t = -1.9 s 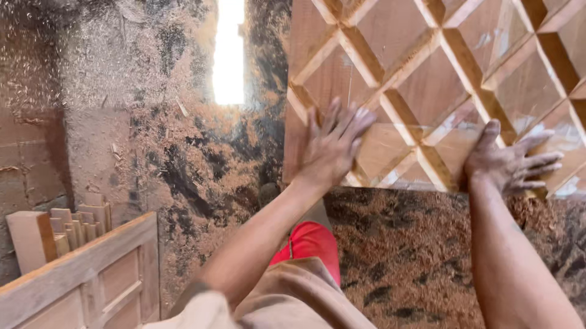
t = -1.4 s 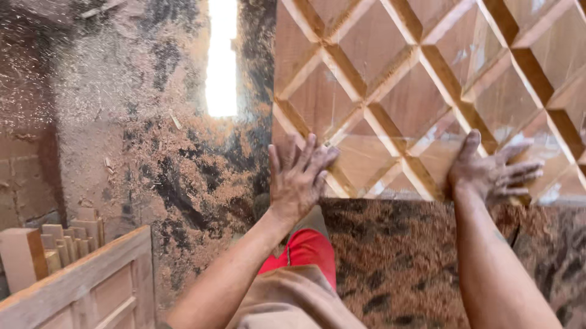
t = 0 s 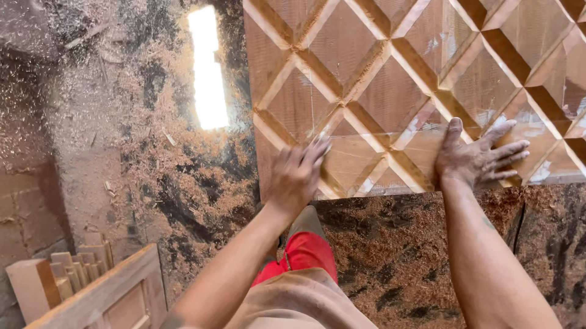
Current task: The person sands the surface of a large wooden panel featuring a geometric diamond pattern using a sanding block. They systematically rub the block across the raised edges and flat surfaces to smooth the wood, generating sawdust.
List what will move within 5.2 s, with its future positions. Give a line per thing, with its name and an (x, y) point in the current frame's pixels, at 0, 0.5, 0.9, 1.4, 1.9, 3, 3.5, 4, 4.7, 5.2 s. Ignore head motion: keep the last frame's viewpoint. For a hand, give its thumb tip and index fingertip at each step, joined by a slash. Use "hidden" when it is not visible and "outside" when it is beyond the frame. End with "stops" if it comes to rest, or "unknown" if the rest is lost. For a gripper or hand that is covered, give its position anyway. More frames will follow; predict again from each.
reddish-brown sanding block: (314, 151) (343, 120) (337, 127) (319, 153) (339, 123) (321, 153) (342, 126) (361, 101) (322, 135) (339, 115)
left hand: (329, 153)/(329, 137) (348, 131)/(345, 120) (341, 140)/(339, 125) (333, 152)/(338, 136) (347, 131)/(351, 117) (332, 156)/(339, 140) (347, 136)/(346, 119) (356, 125)/(361, 105) (333, 139)/(336, 124) (344, 126)/(346, 110)

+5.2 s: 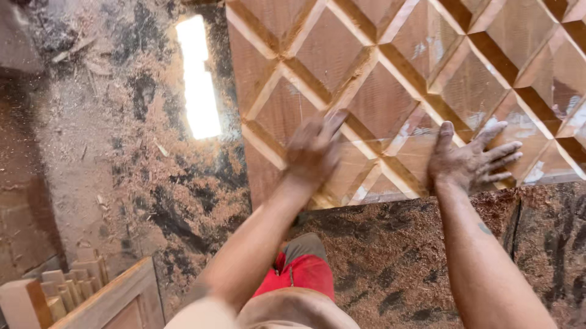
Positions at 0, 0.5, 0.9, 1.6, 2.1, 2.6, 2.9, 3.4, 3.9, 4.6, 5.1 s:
reddish-brown sanding block: (331, 123) (341, 105) (328, 130) (332, 129) (325, 131) (314, 120) (289, 170) (277, 162) (253, 163) (222, 163) (205, 174)
left hand: (338, 135)/(339, 118) (340, 127)/(340, 114) (341, 138)/(342, 122) (338, 139)/(334, 127) (333, 141)/(326, 131) (323, 131)/(311, 113) (301, 163)/(288, 150) (280, 153)/(270, 152) (260, 163)/(249, 155) (226, 161)/(226, 147) (225, 158)/(226, 148)
right hand: (448, 121)/(508, 124) (449, 118)/(509, 122) (451, 119)/(508, 125) (454, 116)/(513, 122) (448, 118)/(509, 120) (444, 117)/(501, 116) (445, 114)/(503, 113) (446, 114)/(503, 116) (445, 108)/(503, 111) (454, 111)/(512, 116) (460, 105)/(519, 110)

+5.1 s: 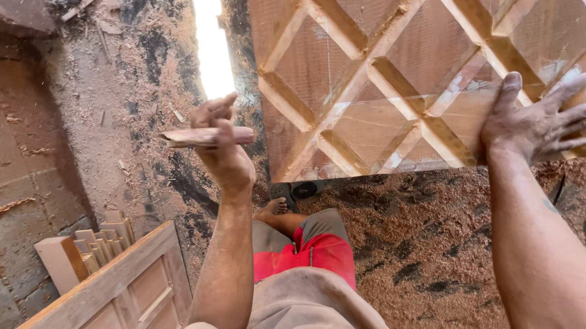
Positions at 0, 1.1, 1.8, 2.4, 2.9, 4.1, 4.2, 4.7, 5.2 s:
reddish-brown sanding block: (207, 137) (299, 145) (318, 125) (330, 117) (328, 142) (338, 129) (364, 79) (357, 93) (314, 169)
left hand: (229, 120)/(231, 110) (300, 134)/(311, 128) (328, 123)/(311, 120) (351, 109)/(333, 108) (345, 130)/(331, 126) (354, 117)/(342, 116) (373, 87)/(360, 84) (365, 102)/(353, 99) (334, 159)/(327, 151)
right hand: (513, 72)/outside (510, 59)/(585, 66) (515, 56)/outside (514, 73)/outside (516, 85)/outside (525, 86)/outside (518, 89)/outside (520, 90)/outside (527, 86)/outside

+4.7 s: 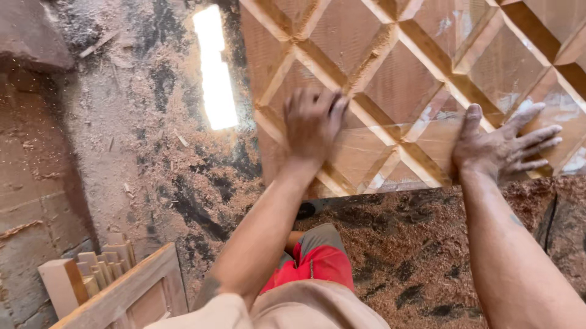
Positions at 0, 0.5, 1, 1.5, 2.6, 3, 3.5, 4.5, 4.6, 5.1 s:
reddish-brown sanding block: (334, 104) (294, 174) (305, 160) (338, 118) (323, 136) (326, 142) (351, 101) (337, 140) (315, 164) (311, 177)
left hand: (341, 112)/(330, 109) (313, 164)/(306, 158) (320, 154)/(311, 152) (343, 126)/(338, 114) (331, 135)/(327, 125) (333, 140)/(326, 128) (355, 106)/(350, 98) (346, 143)/(346, 129) (329, 164)/(328, 148) (322, 181)/(321, 166)
right hand: (477, 103)/(545, 109) (484, 100)/(551, 106) (484, 100)/(552, 106) (480, 101)/(544, 108) (480, 100)/(543, 109) (479, 98)/(543, 107) (481, 100)/(546, 109) (489, 106)/(556, 118) (487, 105)/(554, 115) (495, 107)/(563, 115)

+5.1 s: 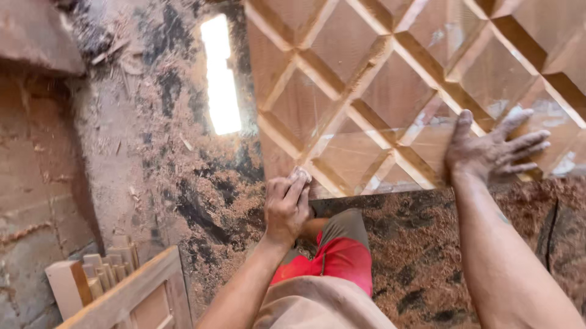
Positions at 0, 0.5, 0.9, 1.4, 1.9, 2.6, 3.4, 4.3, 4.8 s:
reddish-brown sanding block: (299, 179) (287, 177) (304, 244) outside outside outside outside (413, 259) (413, 248)
left hand: (309, 183)/(308, 168) (295, 177)/(292, 160) (309, 236)/(310, 224) outside outside outside/(343, 288) (345, 318)/(367, 282) (268, 174)/(234, 134) (278, 147)/(249, 103)
right hand: (469, 107)/(533, 113) (455, 130)/(531, 136) (303, 268)/(331, 233) outside outside outside/(476, 325) outside (407, 258)/(430, 258) (416, 244)/(435, 247)

